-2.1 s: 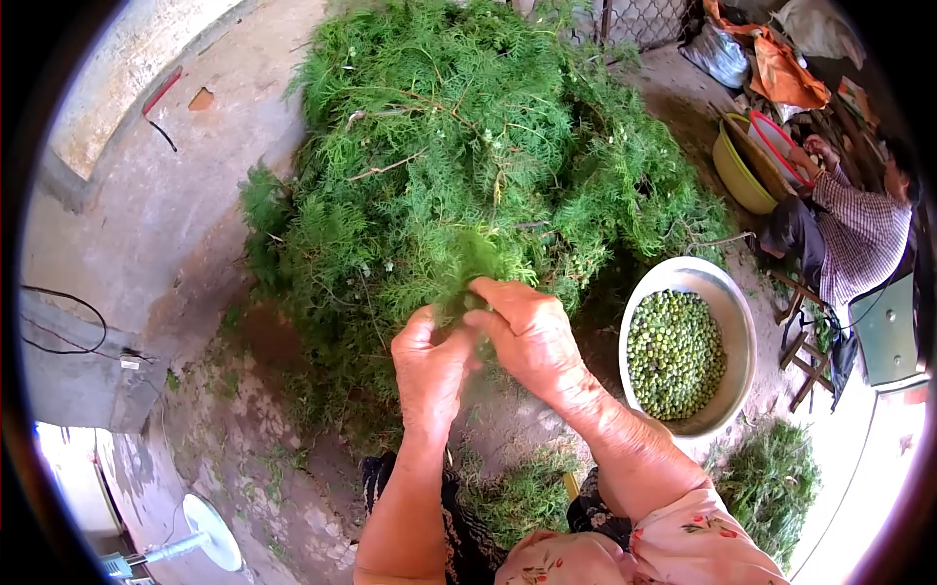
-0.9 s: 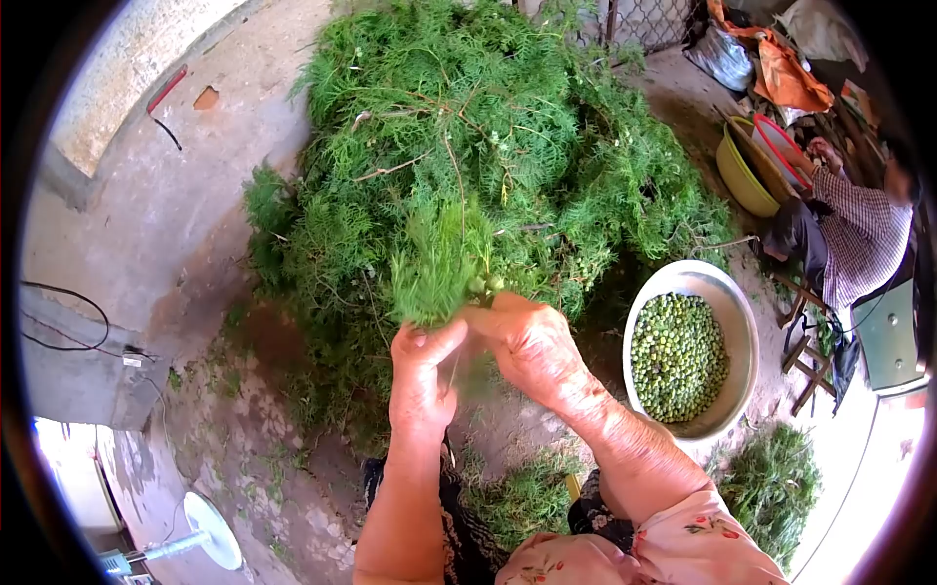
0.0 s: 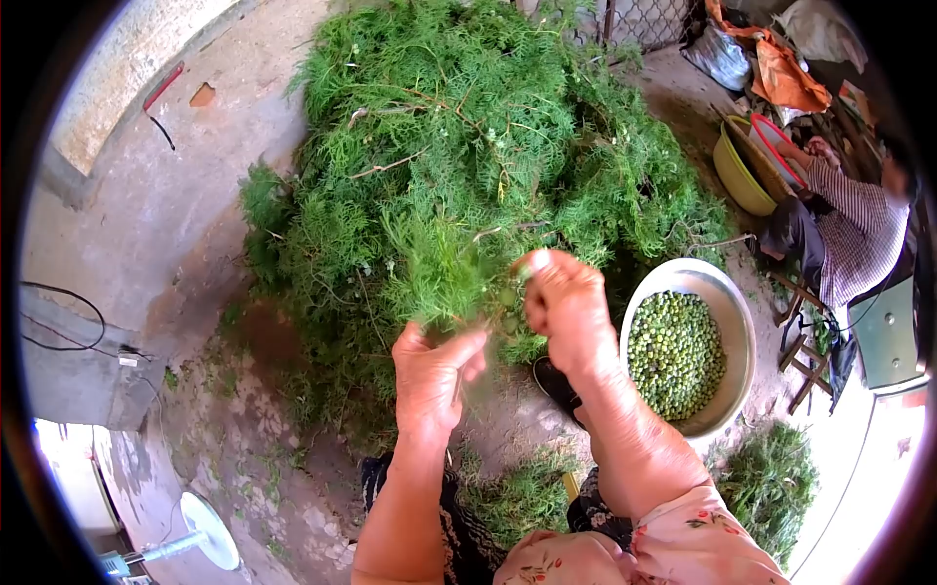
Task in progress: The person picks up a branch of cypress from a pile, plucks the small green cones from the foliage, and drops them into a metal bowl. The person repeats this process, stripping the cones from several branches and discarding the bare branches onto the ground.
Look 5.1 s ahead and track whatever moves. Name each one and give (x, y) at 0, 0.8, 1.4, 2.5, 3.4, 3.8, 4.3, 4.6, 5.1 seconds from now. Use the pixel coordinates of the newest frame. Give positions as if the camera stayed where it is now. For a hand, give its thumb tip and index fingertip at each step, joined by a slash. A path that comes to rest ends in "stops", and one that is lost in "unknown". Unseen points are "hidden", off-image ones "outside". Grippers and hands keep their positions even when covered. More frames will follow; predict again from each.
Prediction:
small cypress branch: (439, 275) (441, 279) (435, 280) (443, 279) (445, 283) (418, 289) (418, 294) (409, 294) (424, 294)
handful of green cones: (524, 273) (514, 291) (507, 303) hidden hidden (546, 298) (542, 294) (539, 292) (546, 297)
left hand: (480, 332)/(464, 313) (470, 332)/(459, 321) (455, 334)/(450, 317) (465, 333)/(468, 326) (479, 332)/(478, 340) (456, 322)/(470, 326) (456, 319)/(460, 328) (460, 321)/(459, 327) (479, 323)/(470, 323)
right hand: (529, 255)/(520, 269) (515, 267)/(505, 275) (501, 295)/(497, 293) (498, 313)/(488, 288) (524, 306)/(499, 278) (532, 271)/(531, 258) (490, 322)/(483, 310) (536, 265)/(529, 262) (492, 322)/(493, 299)

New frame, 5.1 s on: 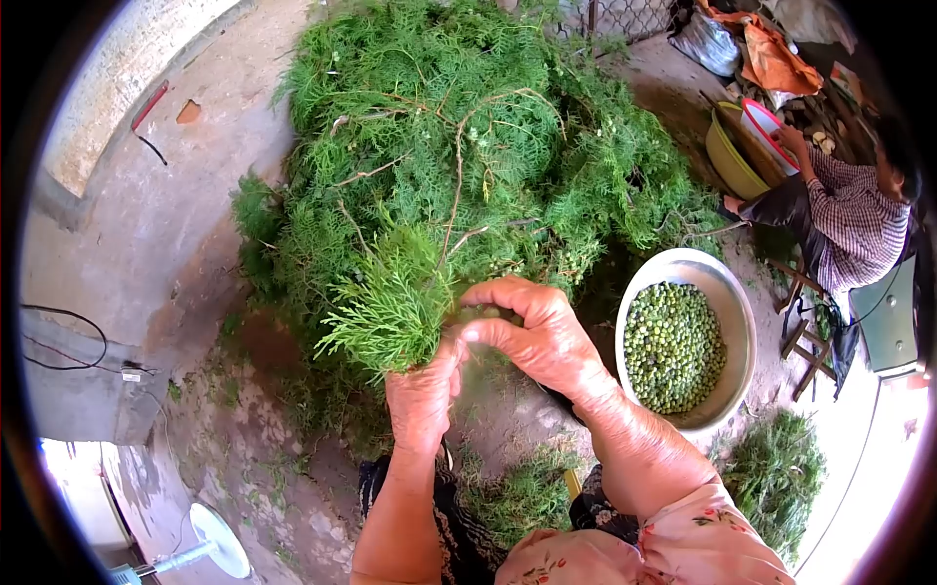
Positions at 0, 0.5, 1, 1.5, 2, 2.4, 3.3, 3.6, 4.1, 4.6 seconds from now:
small cypress branch: (403, 300) (400, 302) (417, 304) (422, 304) (414, 338) (426, 418) (460, 563) (467, 572) (484, 554) (505, 537)
handful of green cones: (522, 298) (529, 303) (540, 330) (546, 325) (705, 323) hidden hidden hidden hidden hidden
left hand: (458, 326)/(450, 327) (442, 325)/(452, 334) (483, 328)/(470, 312) (488, 329)/(476, 314) (476, 360)/(482, 335) (479, 431)/(485, 401) (532, 552)/(509, 539) (543, 564)/(522, 551) (551, 558)/(531, 541) (567, 553)/(550, 527)
right hand: (468, 326)/(470, 302) (533, 265)/(518, 281) (524, 291)/(521, 291) (543, 281)/(536, 291) (709, 301)/(706, 292) (740, 358)/(737, 345) (557, 546)/(559, 538) (555, 562)/(552, 556) (570, 552)/(568, 539) (591, 536)/(585, 526)

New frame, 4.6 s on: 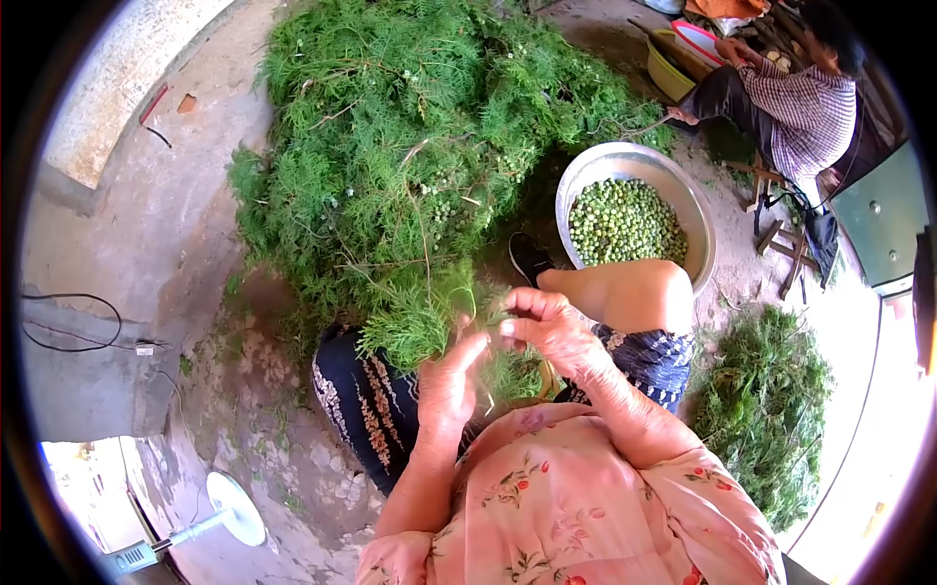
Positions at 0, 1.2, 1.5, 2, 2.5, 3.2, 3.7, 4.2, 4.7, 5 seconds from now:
small cypress branch: (417, 314) (503, 288) (513, 280) (729, 199) hidden hidden hidden hidden hidden hidden
thin-stemmed cypress branch: hidden (400, 266) (400, 266) (400, 266) (400, 266) (400, 266) (394, 264) (390, 239) (432, 274) (432, 291)
left hand: (481, 336)/(464, 314) (491, 349)/(472, 306) (462, 335)/(456, 306) (373, 324)/(371, 312) (285, 263)/(285, 259) (274, 232)/(277, 229) (268, 235)/(272, 233) (335, 249)/(341, 251) (372, 332)/(378, 320) (393, 348)/(400, 337)
right hand: (505, 322)/(497, 312) (502, 308)/(498, 295) (516, 296)/(516, 281) (734, 231)/(744, 215) (751, 309)/(752, 298) (458, 260)/(459, 247) (426, 264)/(432, 265) (415, 296)/(416, 290) (451, 277)/(440, 276) (447, 298)/(436, 295)

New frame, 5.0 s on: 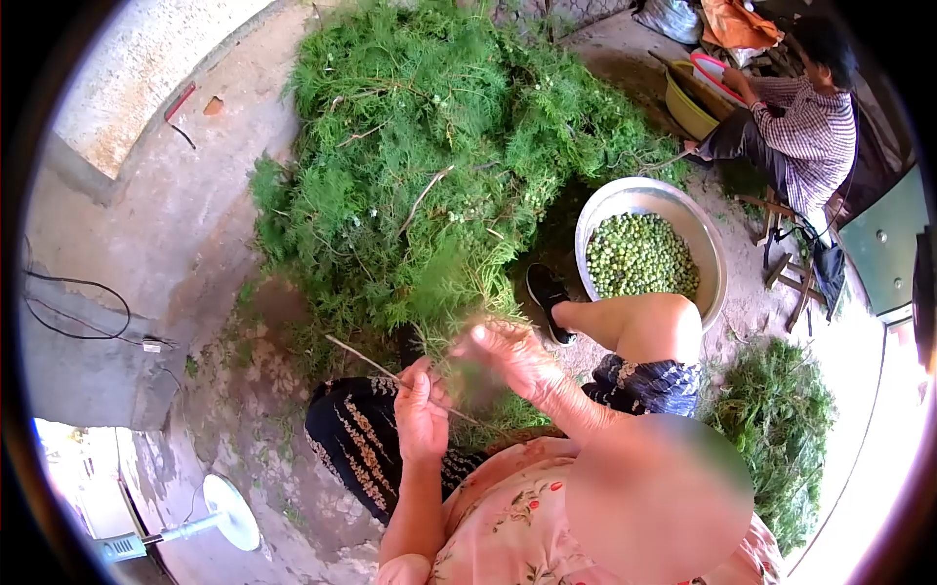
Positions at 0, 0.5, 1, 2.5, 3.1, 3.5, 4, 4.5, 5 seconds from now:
thin-stemmed cypress branch: (457, 319) (459, 339) (446, 375) (434, 383) (424, 374) (440, 377) (489, 309) hidden hidden
left hand: (419, 373)/(425, 363) (425, 345)/(441, 342) (434, 354)/(433, 351) (402, 371)/(412, 371) (369, 373)/(380, 377) (374, 373)/(386, 384) (385, 365)/(396, 347) (423, 366)/(425, 358) (296, 320)/(299, 314)
right hand: (477, 329)/(465, 325) (490, 381)/(482, 373) (499, 399)/(489, 386) (568, 313)/(562, 302) (495, 402)/(496, 389) (482, 416)/(486, 404) (569, 326)/(566, 333) (805, 358)/(800, 357) (632, 256)/(633, 246)

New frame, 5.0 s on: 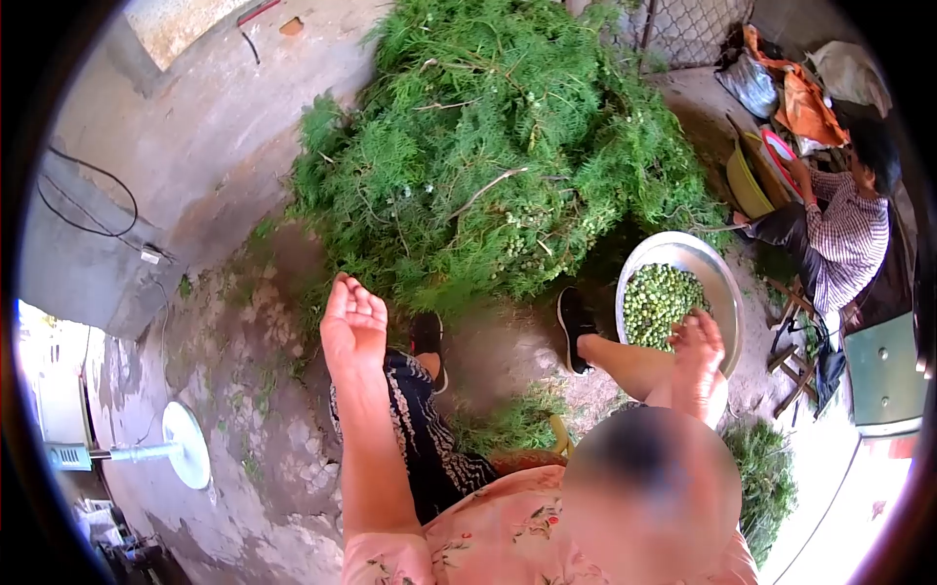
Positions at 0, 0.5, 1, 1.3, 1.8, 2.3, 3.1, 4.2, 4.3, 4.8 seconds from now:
small cypress sprig: hidden hidden (399, 241) (409, 257) (416, 217) (417, 259) (747, 368) hidden hidden hidden
large curved cypress branch: (490, 184) (490, 184) (490, 184) (490, 184) (490, 184) (490, 184) (490, 184) (490, 184) (475, 197) (454, 207)
left hand: (339, 284)/(345, 279) (322, 259)/(329, 254) (318, 262)/(324, 257) (308, 264)/(313, 257) (369, 256)/(383, 260) (402, 253)/(401, 248) (314, 262)/(315, 261) (330, 200)/(336, 197) (326, 202)/(332, 198) (319, 204)/(322, 201)
right hand: (692, 319)/(693, 309) (472, 295)/(468, 292) (402, 252)/(415, 243) (424, 234)/(419, 239) (471, 207)/(460, 215) (504, 288)/(488, 292) (769, 405)/(772, 410) (499, 205)/(494, 190) (486, 199)/(478, 183) (484, 186)/(493, 186)

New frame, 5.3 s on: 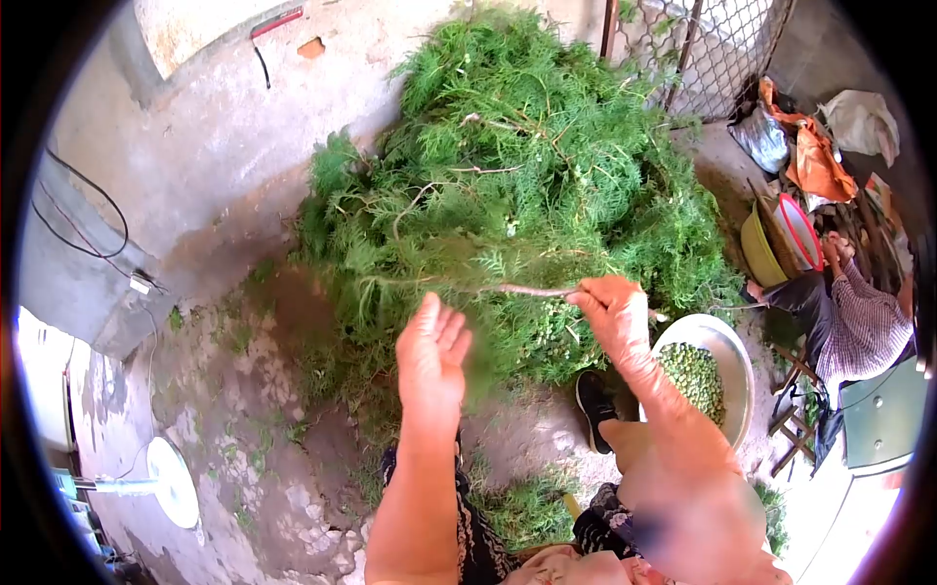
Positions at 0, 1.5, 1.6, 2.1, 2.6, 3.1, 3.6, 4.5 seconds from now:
large curved cypress branch: (476, 271) (548, 230) (551, 234) (541, 231) (544, 239) (500, 245) (479, 249) (495, 249)
left hand: (432, 294)/(437, 302) (467, 282)/(489, 288) (469, 283)/(491, 290) (445, 280)/(469, 286) (449, 280)/(473, 288) (410, 282)/(434, 277) (386, 285)/(413, 281) (387, 278)/(408, 299)
right hand: (569, 297)/(581, 292) (575, 307)/(576, 284) (577, 302)/(576, 287) (619, 265)/(612, 270) (581, 306)/(570, 296) (654, 252)/(645, 250) (596, 306)/(588, 298) (656, 267)/(646, 266)

